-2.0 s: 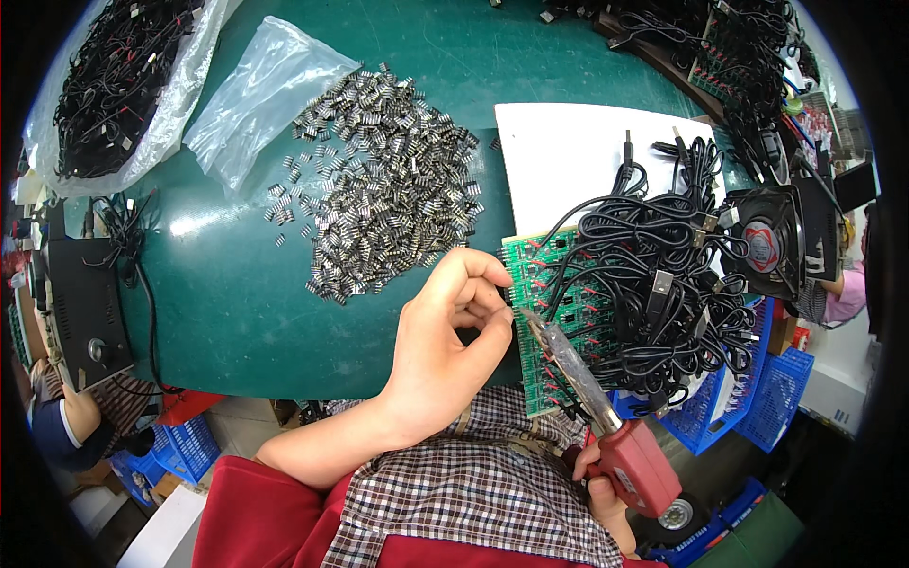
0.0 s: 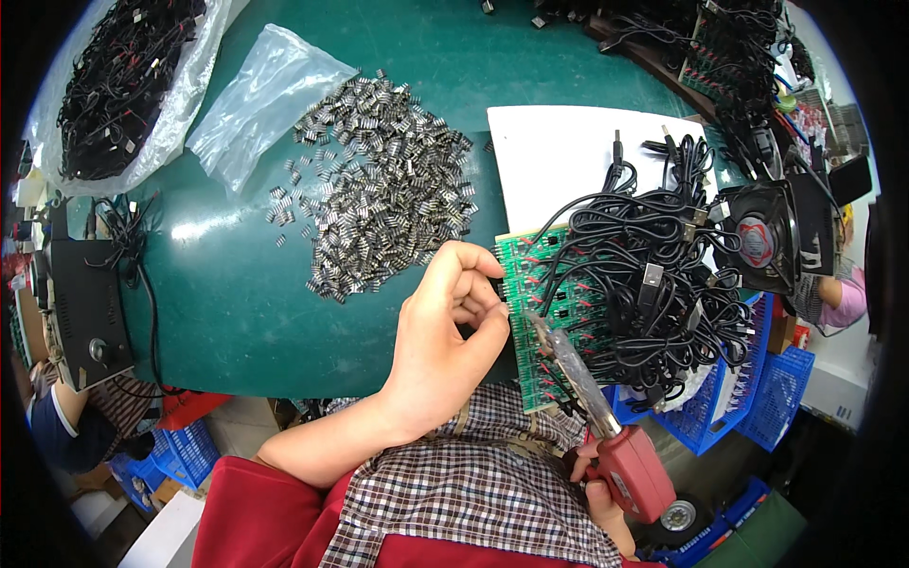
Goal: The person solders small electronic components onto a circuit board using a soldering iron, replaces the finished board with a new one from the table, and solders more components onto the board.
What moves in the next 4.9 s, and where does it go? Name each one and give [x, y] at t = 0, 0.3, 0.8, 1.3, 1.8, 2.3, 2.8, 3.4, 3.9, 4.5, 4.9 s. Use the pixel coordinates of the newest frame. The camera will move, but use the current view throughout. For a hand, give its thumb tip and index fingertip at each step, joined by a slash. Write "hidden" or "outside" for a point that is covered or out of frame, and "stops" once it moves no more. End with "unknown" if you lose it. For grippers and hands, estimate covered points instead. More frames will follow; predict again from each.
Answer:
red soldering gun: [622, 450] [630, 467] [732, 488] [815, 363] [801, 503] [665, 486] [630, 473] [620, 470] [617, 453] [611, 448] [611, 448]
small metal-pinned component: hidden hidden hidden hidden hidden [444, 321] [484, 355] [510, 328] [512, 323] stops
right hand: [574, 482]/[576, 469] [560, 500]/[583, 473] [696, 508]/[724, 459] [788, 376]/[801, 362] [766, 518]/[789, 486] [624, 518]/[643, 462] [581, 520]/[596, 464] [565, 501]/[598, 465] [573, 485]/[573, 465] [566, 484]/[569, 470] [569, 486]/[572, 463]

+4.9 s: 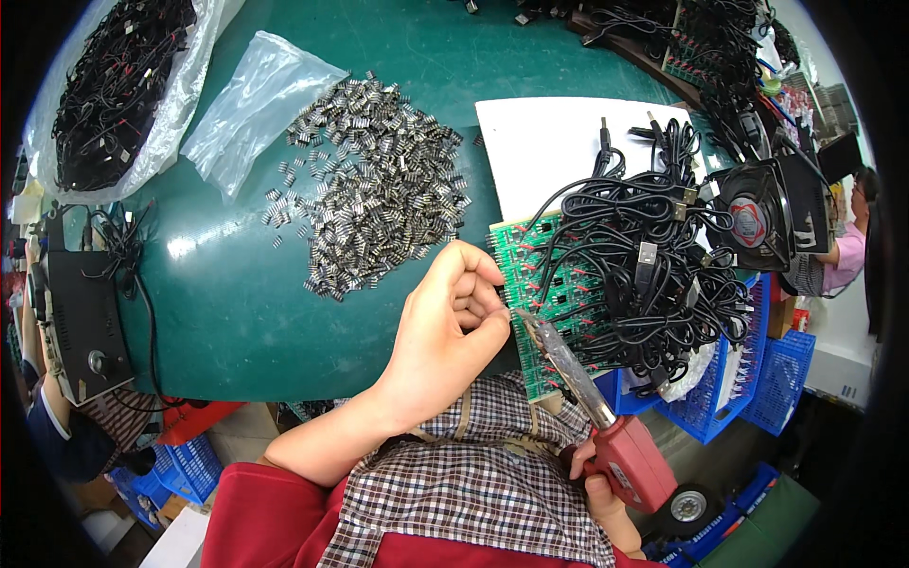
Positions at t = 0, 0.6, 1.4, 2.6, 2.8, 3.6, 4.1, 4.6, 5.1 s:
small metal-pinned component: hidden hidden hidden [468, 266] [467, 267] [469, 272] [459, 286] [466, 297] [509, 332]
left hand: [504, 317]/[493, 281] [502, 315]/[491, 283] [505, 314]/[493, 284] [467, 298]/[461, 275] [465, 286]/[458, 260] [466, 281]/[461, 267] [444, 291]/[447, 280] [450, 303]/[459, 288] [500, 337]/[491, 303]
right hand: [578, 477]/[579, 454] [570, 476]/[576, 460] [569, 481]/[592, 439] [578, 477]/[580, 455] [585, 476]/[582, 453] [586, 473]/[582, 453] [579, 477]/[582, 459] [576, 480]/[606, 431] [583, 482]/[581, 457]

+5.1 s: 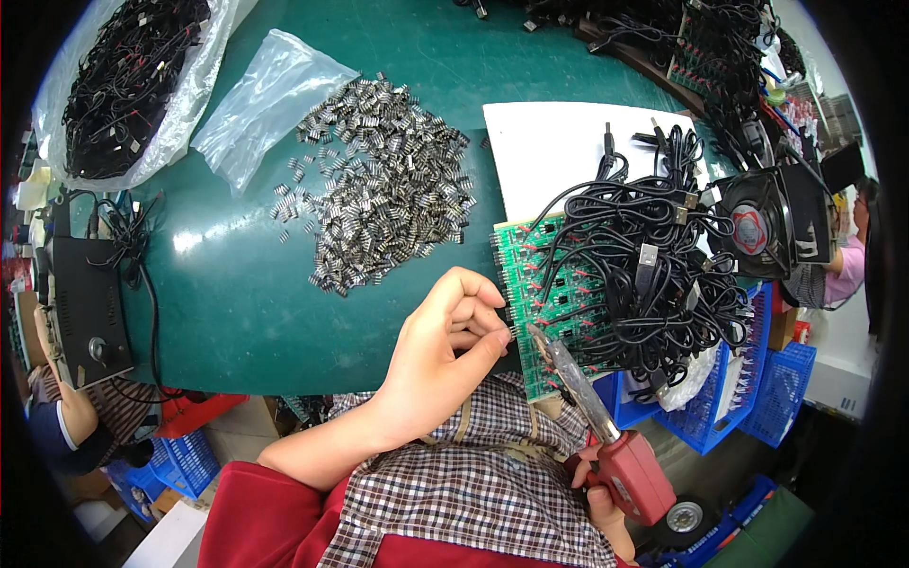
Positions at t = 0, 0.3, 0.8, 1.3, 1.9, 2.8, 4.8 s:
left hand: [502, 337]/[494, 303] [507, 336]/[499, 299] [508, 333]/[498, 298] [507, 333]/[498, 298] [506, 334]/[498, 296] [344, 291]/[337, 288] unknown
right hand: [580, 485]/[580, 460] [578, 484]/[579, 469] [576, 479]/[577, 470] [581, 485]/[577, 461] [583, 488]/[587, 462] [567, 488]/[563, 468] [552, 482]/[557, 470]

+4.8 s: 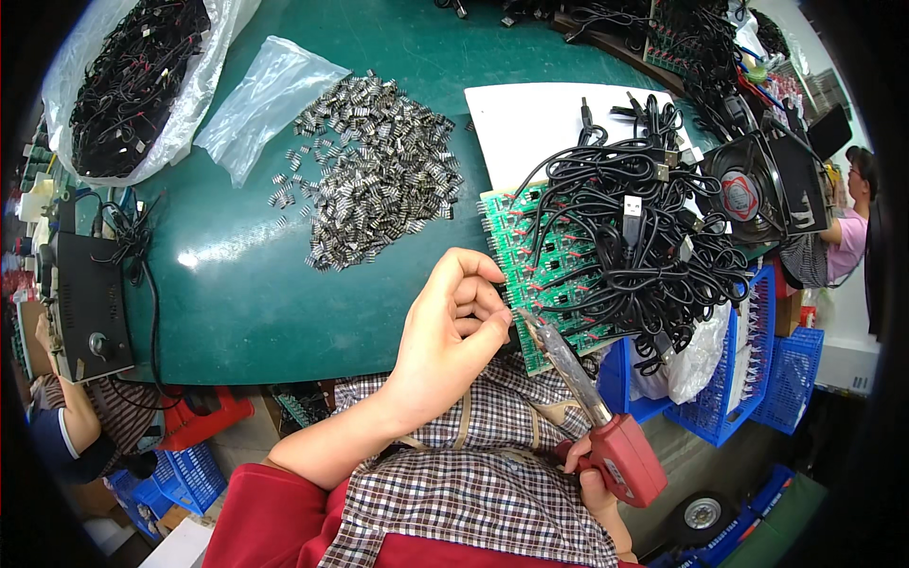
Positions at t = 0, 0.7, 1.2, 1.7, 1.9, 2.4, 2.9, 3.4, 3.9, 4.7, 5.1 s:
red soldering gun: [615, 435] [610, 443] [613, 443] [626, 442] [625, 442] [623, 446] [625, 452] [623, 450] [621, 445] [617, 441] [623, 453]
small metal-pinned component: hidden hidden hidden hidden [341, 264] [378, 280] [510, 340] [514, 333] stops
right hand: [562, 470]/[567, 459] [570, 476]/[568, 457] [568, 476]/[574, 458] [597, 481]/[604, 436] [597, 478]/[600, 436] [574, 490]/[595, 440] [586, 486]/[579, 459] [585, 479]/[575, 457] [582, 476]/[574, 456] [576, 479]/[575, 475] [581, 482]/[573, 467]

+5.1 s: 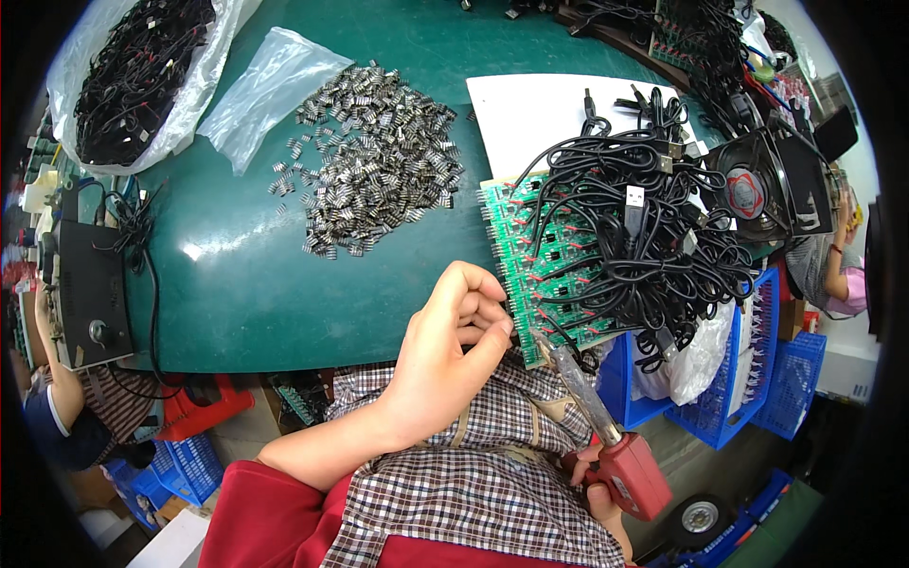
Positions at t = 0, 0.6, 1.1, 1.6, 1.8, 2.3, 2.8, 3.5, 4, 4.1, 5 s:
small metal-pinned component: hidden hidden hidden [348, 251] [403, 294] [370, 257] [518, 345] [521, 341] [520, 342] [519, 342] hidden
left hand: [506, 324]/[496, 297] [369, 266]/[362, 249] [363, 266]/[355, 239] [345, 263]/[342, 249] [388, 294]/[394, 278] [358, 266]/[366, 248] [511, 347]/[511, 301] [510, 345]/[509, 286] unknown
right hand: [579, 481]/[572, 466] [572, 478]/[577, 465] [595, 486]/[599, 447] [584, 489]/[592, 449] [575, 488]/[590, 444] [589, 481]/[578, 460] [602, 487]/[590, 453] [584, 483]/[577, 470] [577, 489]/[573, 481] [577, 491]/[572, 474] [573, 500]/[587, 461]

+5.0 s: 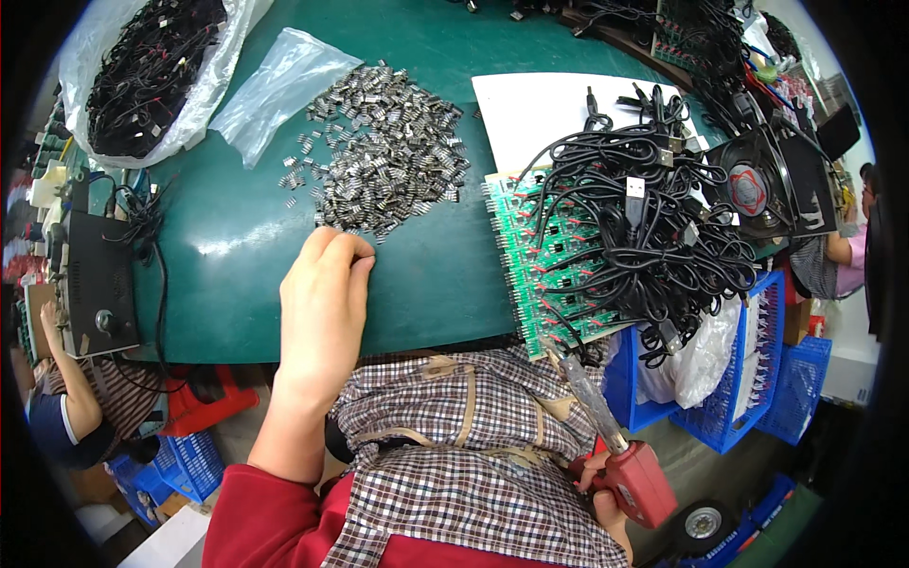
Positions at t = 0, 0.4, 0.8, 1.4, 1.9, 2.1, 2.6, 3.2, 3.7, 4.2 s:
red soldering gun: [629, 460] [635, 451] [633, 455] [632, 457] [626, 454] [625, 453] [621, 454] [621, 458] [657, 475] [789, 304]
small metal-pinned component: [371, 255] [370, 254] [424, 298] [522, 351] [525, 349] [523, 348] [525, 348] [526, 348] hidden hidden
left hand: [361, 263]/[361, 252] [364, 265]/[361, 246] [417, 299]/[427, 279] [515, 347]/[506, 323] [516, 349]/[507, 331] [514, 348]/[509, 331] [516, 347]/[507, 329] [518, 346]/[507, 328] [483, 308]/[473, 276] [480, 261]/[454, 207]
right hand: [576, 499]/[591, 460] [595, 493]/[597, 453] [590, 494]/[591, 457] [602, 492]/[588, 469] [581, 486]/[583, 470] [579, 480]/[585, 470] [587, 488]/[583, 480] [583, 491]/[586, 470] [603, 488]/[615, 466] [768, 328]/[787, 320]

